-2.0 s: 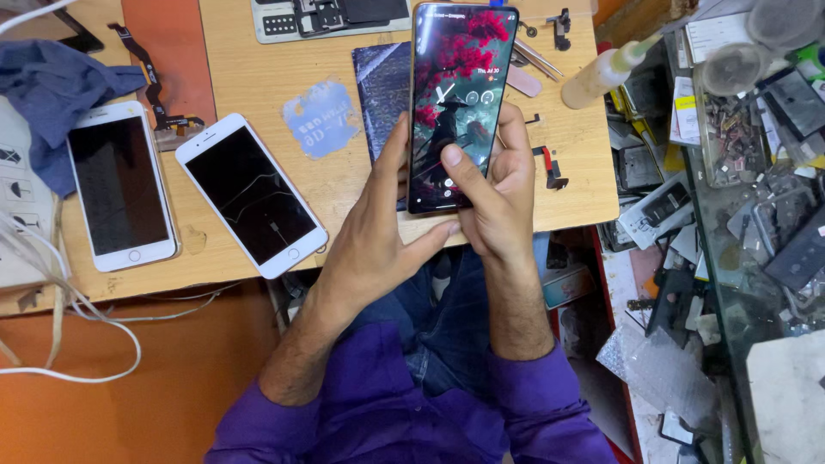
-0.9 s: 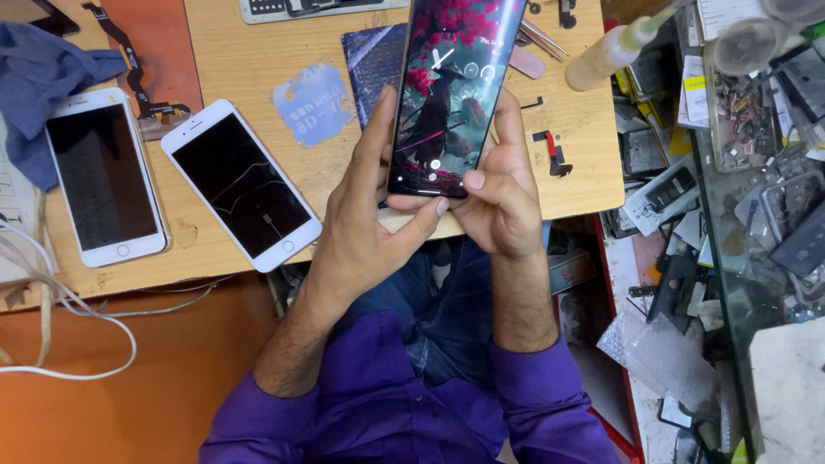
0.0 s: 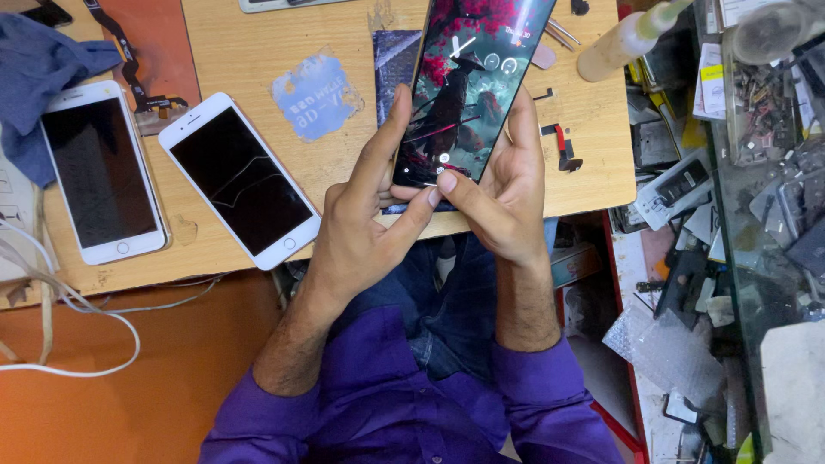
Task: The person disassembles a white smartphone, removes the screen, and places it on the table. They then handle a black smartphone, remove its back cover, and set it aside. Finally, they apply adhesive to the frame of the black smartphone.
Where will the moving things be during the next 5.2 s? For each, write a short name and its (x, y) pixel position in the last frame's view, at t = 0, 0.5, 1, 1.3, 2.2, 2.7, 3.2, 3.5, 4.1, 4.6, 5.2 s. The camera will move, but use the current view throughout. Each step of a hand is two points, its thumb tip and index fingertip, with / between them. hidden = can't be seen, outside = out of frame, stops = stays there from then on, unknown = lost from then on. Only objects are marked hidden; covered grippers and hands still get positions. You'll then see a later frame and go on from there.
left hand: (434, 195)/(398, 99) (433, 194)/(392, 106) (434, 197)/(395, 109) (433, 195)/(396, 101) (437, 194)/(398, 99) (457, 206)/(401, 115) (458, 202)/(384, 145) (454, 197)/(384, 150) (463, 199)/(390, 147) (464, 202)/(392, 151) (465, 195)/(392, 151)
right hand: (443, 171)/(491, 75) (436, 168)/(496, 74) (435, 167)/(496, 76) (434, 166)/(496, 78) (464, 170)/(504, 73) (465, 166)/(505, 70) (455, 175)/(502, 74) (446, 177)/(499, 78) (429, 162)/(497, 81) (433, 160)/(501, 80) (490, 153)/(503, 79)

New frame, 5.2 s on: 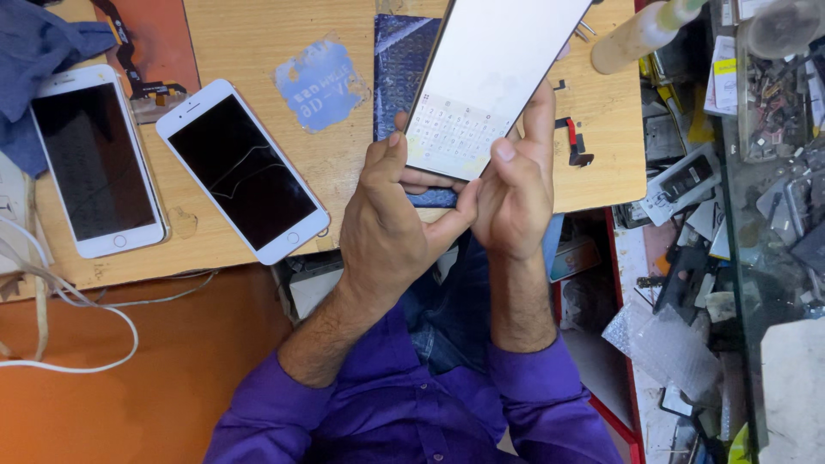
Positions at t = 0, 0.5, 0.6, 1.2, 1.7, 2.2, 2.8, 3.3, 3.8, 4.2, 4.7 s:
smartphone body with exposed internals: (489, 73) (501, 74) (503, 73) (507, 76) (500, 69) (478, 116) (416, 133) (412, 129) (421, 135) (421, 138) (460, 89)
silver phone battery: hidden hidden hidden hidden hidden hidden (436, 175) (428, 163) (437, 166) (440, 172) (469, 133)
copper-backed display panel: (489, 73) (501, 74) (503, 73) (507, 76) (500, 69) (474, 116) hidden hidden hidden hidden hidden
left hand: (475, 188)/(401, 141) (475, 186)/(406, 137) (473, 184)/(404, 137) (477, 187)/(411, 135) (480, 195)/(405, 129) (484, 244)/(444, 165) (413, 162)/(419, 118) (405, 164)/(410, 116) (415, 169)/(416, 121) (412, 171)/(420, 128) (440, 132)/(425, 80)
right hand: (504, 144)/(518, 67) (554, 100)/(491, 62) (557, 97)/(484, 69) (568, 96)/(481, 71) (499, 118)/(504, 59) (472, 167)/(508, 130) (453, 138)/(456, 120) (432, 107)/(428, 95) (444, 109)/(445, 90) (472, 118)/(488, 88) (544, 98)/(449, 83)

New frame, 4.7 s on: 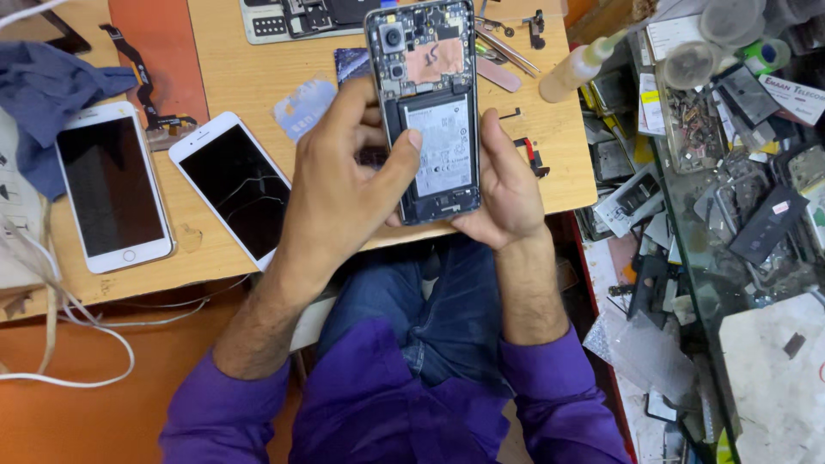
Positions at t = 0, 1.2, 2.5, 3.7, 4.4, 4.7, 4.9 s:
smartphone body with exposed internals: (427, 112) (469, 75) (522, 97) (512, 94) (486, 95) (493, 101) (488, 104)
silver phone battery: (438, 147) hidden (492, 110) (236, 67) (229, 58) stops
left hand: (412, 145)/(397, 105) (490, 160)/(524, 119) (443, 158)/(459, 91) (165, 23)/(145, 23) outside (458, 76)/(446, 41) (461, 72)/(442, 48)
right hand: (497, 116)/(417, 109) (502, 142)/(466, 116) (552, 145)/(480, 105) (548, 145)/(487, 90) (559, 122)/(462, 93) (549, 130)/(462, 104) (542, 137)/(462, 106)

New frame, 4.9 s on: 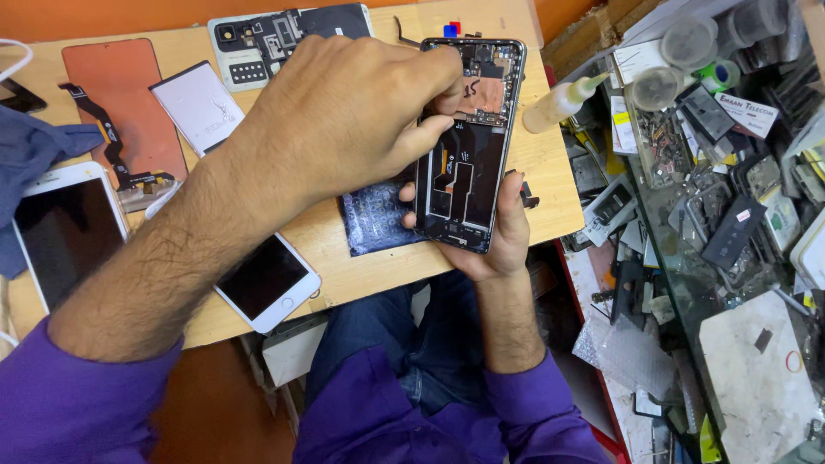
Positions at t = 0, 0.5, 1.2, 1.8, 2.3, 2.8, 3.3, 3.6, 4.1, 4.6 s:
smartphone body with exposed internals: (470, 144) (469, 143) (474, 139) (476, 149) (480, 129) (479, 140) (464, 135) (470, 134) (461, 137) (478, 127)
left hand: (444, 123)/(423, 101) (448, 116)/(428, 99) (442, 119)/(430, 102) (456, 99)/(446, 78) (459, 90)/(447, 83) (446, 128)/(424, 121) (461, 137)/(440, 135) (471, 128)/(453, 117) (466, 118)/(447, 120) (475, 161)/(457, 149)
right hand: (527, 177)/(444, 145) (526, 174)/(444, 145) (531, 175)/(442, 152) (541, 157)/(465, 141) (539, 150)/(465, 130) (534, 165)/(453, 155) (526, 171)/(437, 145) (523, 172)/(441, 150) (516, 173)/(433, 147) (531, 158)/(452, 144)

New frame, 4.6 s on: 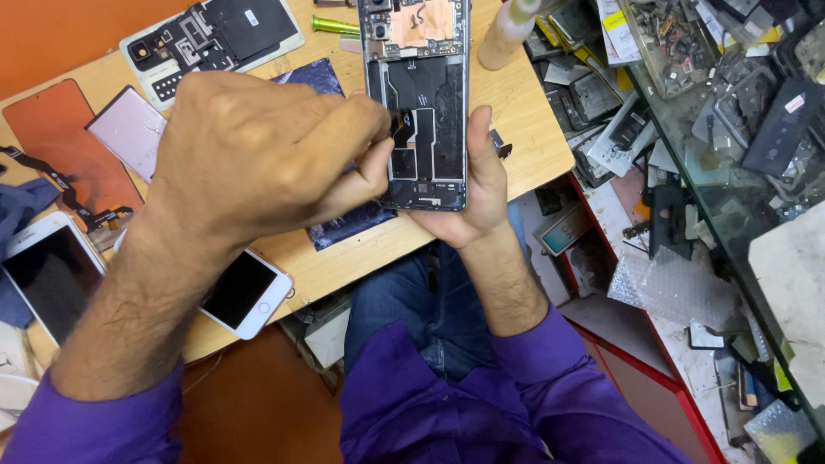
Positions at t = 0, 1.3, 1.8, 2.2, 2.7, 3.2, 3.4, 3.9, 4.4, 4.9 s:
smartphone body with exposed internals: (420, 85) (408, 104) (410, 104) (454, 107) (473, 97) (435, 86) (393, 80) (348, 83) (208, 85) (237, 74)
copper-backed display panel: hidden (510, 96) (504, 109) (500, 112) (494, 117) (487, 123) (501, 81) (567, 90) (462, 100) (443, 110)
clear protective film with stickers: hidden hidden hidden hidden hidden hidden (500, 75) (570, 85) (464, 93) (443, 100)
left hand: (389, 136)/(360, 128) (401, 172)/(359, 1) (401, 179)/(362, 4) (367, 165)/(365, 110) (390, 219)/(367, 146) (418, 212)/(357, 21) (389, 197)/(331, 12) (356, 175)/(332, 21) (214, 160)/(163, 96) (207, 135)/(185, 81)
right hand: (490, 106)/(398, 112) (424, 188)/(421, 144) (429, 195)/(439, 114) (484, 176)/(428, 83) (503, 164)/(439, 90) (466, 160)/(451, 64) (492, 137)/(483, 53) (521, 160)/(551, 72) (499, 141)/(439, 86) (479, 143)/(420, 93)

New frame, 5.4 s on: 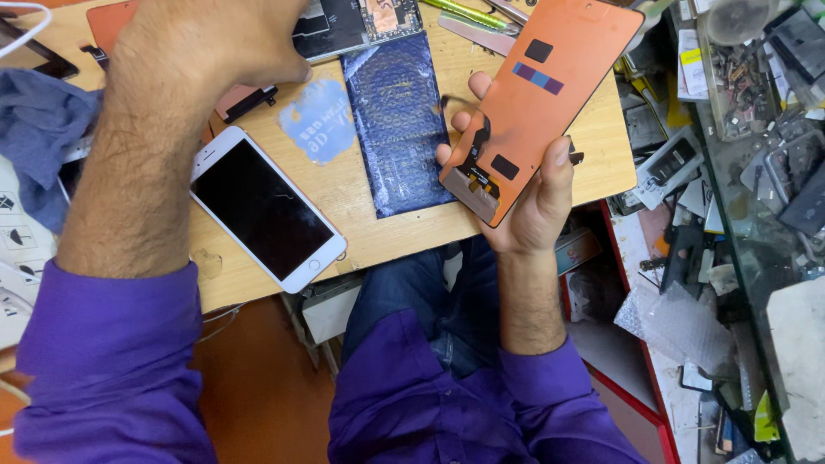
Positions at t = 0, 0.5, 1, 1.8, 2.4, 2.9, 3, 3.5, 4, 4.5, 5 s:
smartphone body with exposed internals: (333, 26) (346, 15) (346, 9) outside stops
copper-backed display panel: (534, 108) (531, 117) (525, 125) (520, 113) (529, 97) (554, 97) (551, 85) (552, 77) (555, 78) (554, 83) (552, 88)
clear protective film with stickers: (535, 98) (531, 108) (524, 119) (520, 107) (544, 91) (560, 92) (562, 117) (577, 187) (575, 231) (517, 277) (380, 198)
left hand: (291, 72)/(298, 14) (329, 54)/outside (502, 17)/outside (489, 49)/(457, 46) (539, 96)/(524, 84) (540, 173)/(526, 146) (543, 183)/(539, 148) (508, 227)/(514, 213) (494, 260)/(487, 240) (474, 229)/(467, 200) (359, 125)/(353, 111)
right hand: (571, 145)/(507, 83) (604, 144)/(500, 98) (604, 147)/(480, 111) (585, 137)/(495, 101) (557, 158)/(498, 117) (580, 144)/(497, 111) (591, 134)/(518, 102) (609, 109)/(523, 54) (618, 106)/(523, 61) (615, 110)/(529, 66) (615, 120)/(525, 83)

